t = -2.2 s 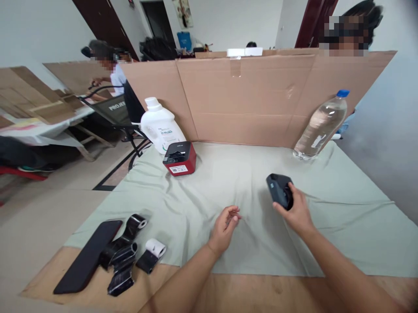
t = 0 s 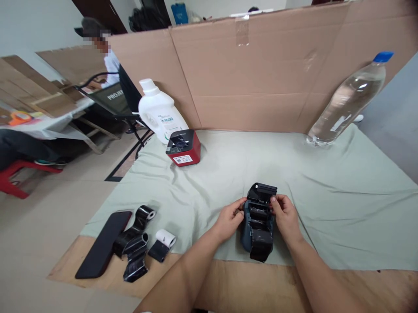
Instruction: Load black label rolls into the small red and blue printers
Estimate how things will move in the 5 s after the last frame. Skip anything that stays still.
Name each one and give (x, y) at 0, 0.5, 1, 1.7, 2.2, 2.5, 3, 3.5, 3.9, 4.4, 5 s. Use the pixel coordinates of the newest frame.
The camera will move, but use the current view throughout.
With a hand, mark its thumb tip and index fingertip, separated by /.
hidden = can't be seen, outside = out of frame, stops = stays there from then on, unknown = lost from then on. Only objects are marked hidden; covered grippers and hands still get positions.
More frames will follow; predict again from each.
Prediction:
black label roll with white end: (259, 223) (261, 220) (262, 221) (161, 208) stops
white roll with black label tail: (165, 240) (165, 240) (165, 240) (165, 240) (174, 240) (252, 247) (260, 219) (255, 219) (256, 213) (255, 214) (255, 219)
left hand: (245, 212)/(250, 199) (254, 216)/(259, 208) (259, 221)/(261, 216) (156, 218)/(168, 206) (172, 248)/(182, 245) (255, 258)/(264, 242) (264, 223)/(264, 217) (264, 223)/(264, 217) (256, 217)/(255, 214) (238, 200)/(240, 186) (236, 204)/(245, 195)
right hand: (271, 197)/(271, 200) (266, 200)/(266, 202) (267, 201)/(266, 203) (265, 201)/(266, 202) (265, 201)/(266, 203) (266, 200)/(265, 203) (266, 200)/(265, 202) (266, 200)/(266, 202) (259, 217)/(266, 192) (264, 214)/(266, 201) (264, 237)/(263, 242)

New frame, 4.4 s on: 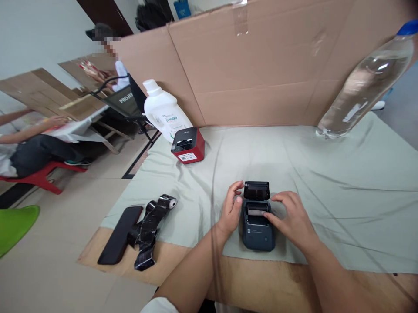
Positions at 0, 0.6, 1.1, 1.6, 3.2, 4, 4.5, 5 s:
small dark blue printer: (257, 222) (257, 224) (258, 226) (259, 227) hidden (341, 156) stops
red printer with black lid: (188, 145) (188, 145) (188, 145) (188, 145) (188, 145) (186, 142) (199, 147) (255, 203)
left hand: (239, 197)/(241, 183) (236, 201)/(247, 192) (256, 210)/(261, 201) (256, 213)/(262, 199) (257, 203)/(254, 197) (212, 151)/(202, 143) (209, 149)/(195, 146) (275, 235)/(256, 210)
right hand: (266, 211)/(268, 198) (266, 235)/(264, 239) (268, 217)/(272, 219) (264, 217)/(262, 201) unknown

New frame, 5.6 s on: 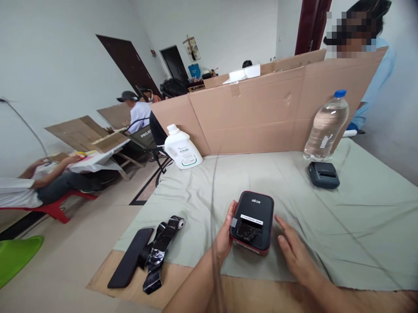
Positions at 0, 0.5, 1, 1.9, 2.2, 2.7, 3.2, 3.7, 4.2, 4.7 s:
black label roll with white end: (176, 223) (176, 223) (176, 223) (176, 223) (176, 223) (176, 225) (175, 228) (207, 249) (244, 257) (240, 254)
glossy black label roll: (248, 231) (252, 235) (254, 219) (253, 218) (202, 227) (183, 222) (187, 228) stops
left hand: (228, 211)/(235, 201) (239, 234)/(236, 205) (239, 232)/(239, 206) (254, 223)/(256, 209) (204, 221)/(210, 211) (181, 217)/(187, 209) (172, 233)/(180, 224) (208, 264)/(212, 244) (246, 288)/(250, 253) (247, 281)/(247, 253)
right hand: (280, 236)/(279, 216) (260, 255)/(262, 231) (260, 253)/(259, 241) (282, 231)/(276, 220) (282, 232)/(274, 220) (281, 231)/(275, 219) (281, 232)/(274, 219) (282, 251)/(277, 235) (273, 285)/(272, 291) (286, 287)/(288, 297)

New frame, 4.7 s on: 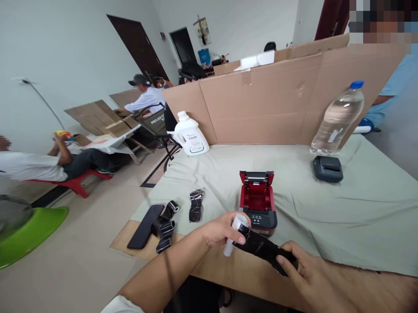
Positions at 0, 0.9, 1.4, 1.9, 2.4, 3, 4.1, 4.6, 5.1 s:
black label roll with white end: (241, 228) (258, 230) (257, 242) (256, 208) (260, 202) (260, 200) (255, 218) (256, 217) (258, 223)
left hand: (246, 246)/(248, 227) (260, 218)/(260, 215) (268, 252)/(261, 231) (256, 212)/(260, 201) (258, 205)/(263, 199) (260, 196)/(262, 197) (241, 217)/(244, 203) (238, 218)/(239, 202) (244, 222)/(239, 198)
right hand: (279, 256)/(280, 264) (260, 240)/(268, 230) (269, 254)/(266, 242) (275, 257)/(267, 243) (272, 244)/(260, 239) (275, 232)/(261, 219) (256, 227)/(262, 205) (263, 233)/(267, 204) (277, 216)/(271, 205)

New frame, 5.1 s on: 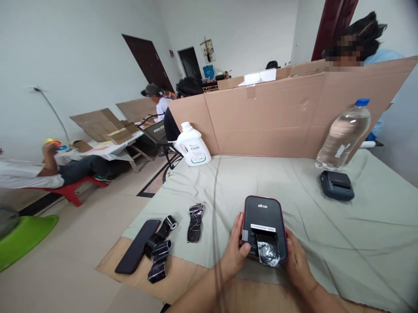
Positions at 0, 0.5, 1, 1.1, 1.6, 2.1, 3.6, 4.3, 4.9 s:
small dark blue printer: (336, 185) (336, 185) (336, 185) (336, 185) (336, 185) (316, 183) (262, 225) (265, 230) (264, 232)
red printer with black lid: (264, 230) (207, 168) (203, 168) stops
left hand: (250, 248)/(244, 217) (198, 167)/(202, 168) unknown
right hand: (286, 240)/(279, 226) (270, 242)/(268, 231) (271, 242)/(267, 232) (271, 241)/(267, 232) (301, 205)/(306, 198) (308, 191)/(326, 182) (266, 230)/(273, 208) (275, 218)/(271, 210) (276, 218)/(270, 213)

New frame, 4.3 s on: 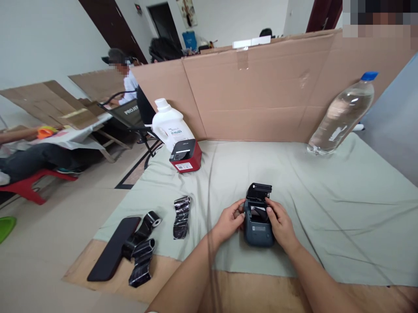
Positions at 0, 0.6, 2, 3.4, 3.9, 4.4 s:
small dark blue printer: (259, 221) (259, 223) (258, 222) (259, 226) (258, 224) (260, 231)
white roll with black label tail: (258, 211) (255, 212) (176, 240) stops
thin black label roll: (142, 258) (142, 258) (190, 283) (257, 228) (257, 234) (258, 243)
left hand: (246, 214)/(247, 199) (249, 216)/(253, 205) (187, 285)/(199, 264) (242, 199)/(246, 189) (249, 212)/(246, 201) (256, 223)/(252, 201)
right hand: (269, 207)/(264, 199) (271, 208)/(263, 201) (269, 208)/(263, 202) (261, 224)/(261, 228) (267, 212)/(264, 207) (258, 219)/(261, 204)

